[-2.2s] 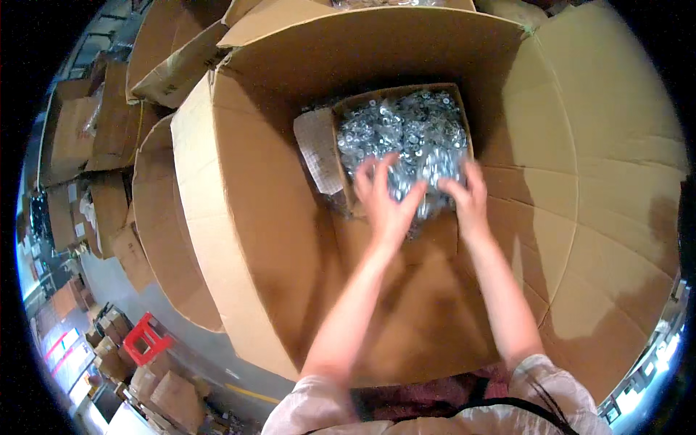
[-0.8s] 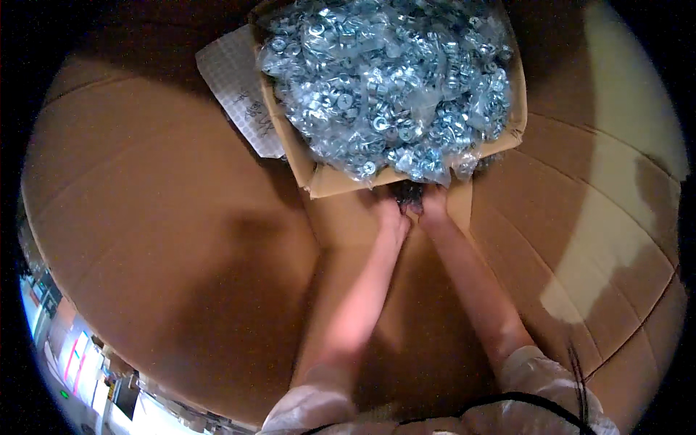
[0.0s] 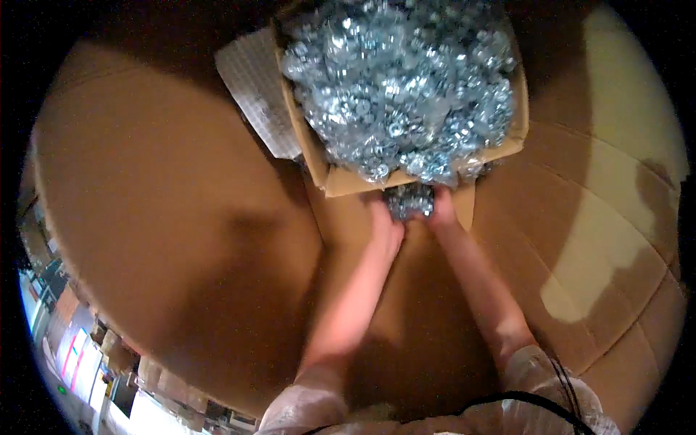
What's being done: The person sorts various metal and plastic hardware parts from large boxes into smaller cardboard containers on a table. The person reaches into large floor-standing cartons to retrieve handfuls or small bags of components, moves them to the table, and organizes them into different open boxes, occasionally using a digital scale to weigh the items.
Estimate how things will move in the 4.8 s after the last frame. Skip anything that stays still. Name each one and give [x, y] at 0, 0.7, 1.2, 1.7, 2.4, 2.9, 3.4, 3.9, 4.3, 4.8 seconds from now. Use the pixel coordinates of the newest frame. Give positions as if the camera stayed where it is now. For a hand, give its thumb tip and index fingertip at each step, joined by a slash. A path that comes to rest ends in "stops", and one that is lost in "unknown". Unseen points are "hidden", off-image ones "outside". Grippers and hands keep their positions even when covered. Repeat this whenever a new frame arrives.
handful of bagged washers: [410, 201] [515, 83] hidden hidden hidden hidden hidden hidden hidden hidden
handful of bagged washers: hidden hidden hidden hidden [429, 226] [470, 213] [445, 220] [496, 262] hidden hidden
left hand: [374, 182]/[386, 176] [397, 137]/[351, 107] [410, 196]/[379, 173] [386, 227]/[373, 200] [417, 192]/[382, 184] [466, 220]/[451, 196] [447, 220]/[435, 209] [472, 226]/[485, 215] [463, 88]/[421, 34] [296, 108]/[319, 105]
right hand: [432, 179]/[417, 176] [514, 94]/[530, 63] [408, 96]/[437, 17] [531, 153]/[544, 141] [485, 177]/[476, 172] [485, 219]/[490, 209] [450, 212]/[452, 203] [511, 205]/[493, 188] [449, 43]/outside [493, 41]/[475, 53]

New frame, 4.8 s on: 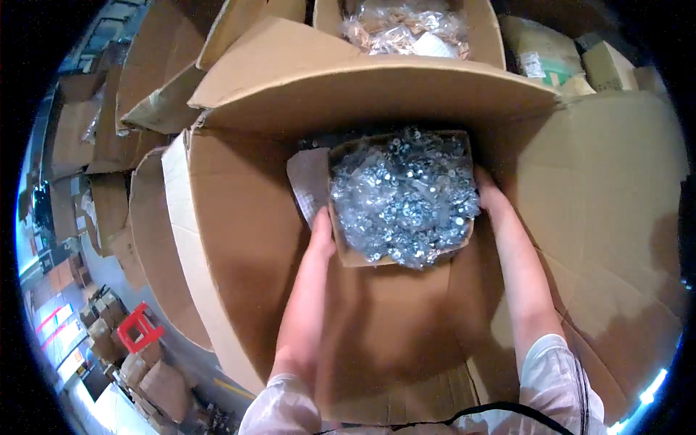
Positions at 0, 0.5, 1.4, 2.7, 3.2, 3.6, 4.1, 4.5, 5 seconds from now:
small cardboard box of bagged washers: [402, 198] [411, 208] [413, 293] outside outside [178, 414] [126, 371] [100, 343] [94, 327]
left hand: [328, 203]/[342, 201] [340, 214]/[354, 209] [337, 278]/[356, 274] outside outside [197, 426]/[196, 417] [149, 393]/[146, 383] [112, 361]/[111, 355] [108, 345]/[106, 338]
right hand: [466, 160]/[453, 168] [466, 152]/[452, 159] [474, 234]/[455, 236] outside outside [146, 392]/[155, 394] [104, 349]/[112, 354] [86, 320]/[92, 325] [83, 313]/[88, 317]

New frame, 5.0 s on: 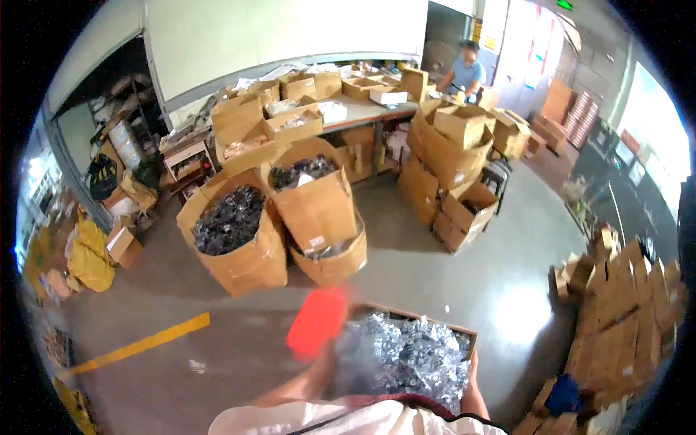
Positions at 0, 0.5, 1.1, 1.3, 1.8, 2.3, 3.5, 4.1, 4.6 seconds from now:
small cardboard box of bagged washers: [405, 357] [437, 206] [390, 137] [382, 124] [378, 110] [377, 120] [368, 98] [364, 95] [362, 94]
white box of pinkish bagged parts: [332, 111] [332, 111] [332, 111] [332, 111] [332, 111] [327, 115] [340, 136] stops
left hand: [334, 337]/[355, 339] [383, 208]/[397, 212] [352, 146]/[360, 151] [349, 126]/[357, 132] [352, 109]/[356, 116] [349, 109]/[344, 107] [341, 104]/[341, 103] [334, 104]/[333, 104] [333, 111]/[331, 111]
right hand: [473, 344]/[451, 342] [474, 200]/[461, 202] [415, 135]/[406, 139] [408, 128]/[399, 131] [411, 120]/[402, 121] [409, 117]/[403, 123] [400, 112]/[396, 115] [390, 104]/[387, 111] [381, 98]/[383, 104]

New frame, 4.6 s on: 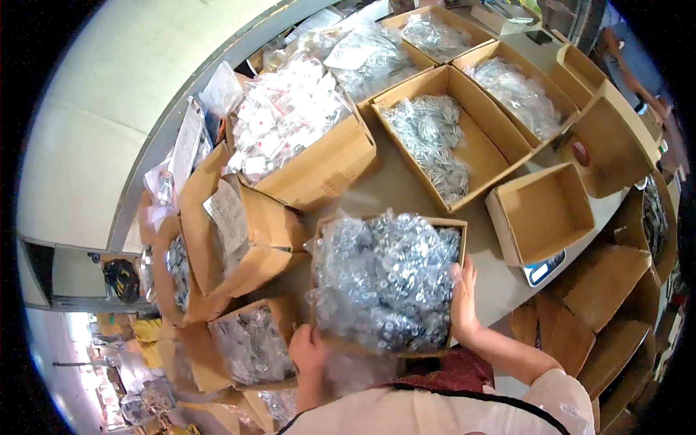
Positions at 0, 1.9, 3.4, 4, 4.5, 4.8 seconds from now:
small cardboard box of bagged washers: [386, 283] [385, 255] stops
white box of pinkish bagged parts: [357, 372] [385, 357] [359, 370] [363, 378] [366, 362] [366, 362]
cardboard box of bagged copper parts: [215, 406] [215, 406] [250, 420] [254, 421] [247, 425] [247, 425]
left hand: [318, 330]/[313, 334] [389, 398]/[385, 397] outside outside [262, 423]/[250, 421] [381, 365]/[371, 352]
right hand: [458, 267]/[466, 253] [419, 343]/[418, 326] [332, 386]/[322, 379] [346, 380]/[327, 375] [391, 305]/[378, 275] [446, 305]/[435, 281]

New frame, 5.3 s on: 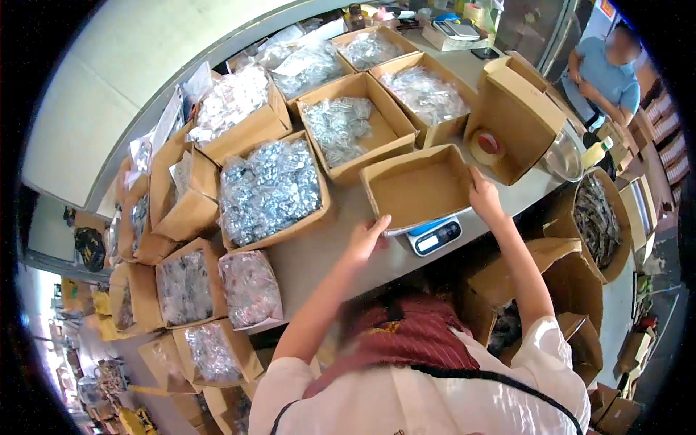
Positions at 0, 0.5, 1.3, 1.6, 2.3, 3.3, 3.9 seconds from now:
shallow white-sided cardboard box: [420, 189] [417, 191] [406, 194] stops
bunch of assorted small hardware bags: hidden hidden hidden hidden [148, 203] [152, 221] [217, 175]
left hand: [389, 216]/[389, 221] [332, 224]/[338, 230] [124, 233]/[125, 229] [133, 213]/[133, 208] [151, 203]/[149, 199] [146, 203]/[153, 206] [216, 192]/[226, 166]
right hand: [472, 182]/[472, 165] [469, 172]/[473, 152] [332, 159]/[332, 157] [260, 163]/[258, 160] [196, 146]/[200, 140] [223, 103]/[230, 82] [237, 122]/[241, 118]

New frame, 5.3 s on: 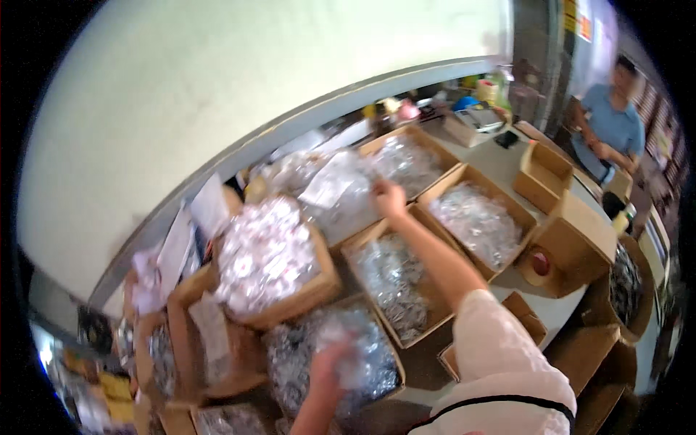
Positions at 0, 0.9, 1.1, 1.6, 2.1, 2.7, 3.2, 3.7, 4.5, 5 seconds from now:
bunch of assorted small hardware bags: [346, 346] [343, 296] [335, 303] [316, 347] [337, 391] [469, 331] [474, 350] stops
small clear bag of parts: hidden hidden [422, 184] [420, 184] [495, 286] [498, 332] [498, 332] [498, 332] hidden hidden
small clear bag of shiny parts: hidden hidden hidden hidden hidden hidden [465, 218] [491, 304] hidden hidden
small clear bag of screws: hidden hidden hidden hidden hidden hidden hidden hidden [430, 272] [494, 332]
left hand: [340, 341]/[346, 336] [358, 286]/[344, 283] [347, 290]/[334, 286] [321, 342]/[313, 335] [346, 394]/[345, 380] [489, 351]/[474, 330] [410, 389]/[392, 376] [406, 406]/[401, 395] [370, 413]/[356, 404] [357, 383]/[340, 379]
right hand: [369, 200]/[367, 192] [408, 177]/[408, 162] [415, 184]/[415, 178] [419, 177]/[417, 176] [509, 299]/[498, 292] [500, 273]/[494, 263] [465, 217]/[463, 216] [477, 263]/[470, 267] [444, 271]/[436, 266] [500, 316]/[487, 306]

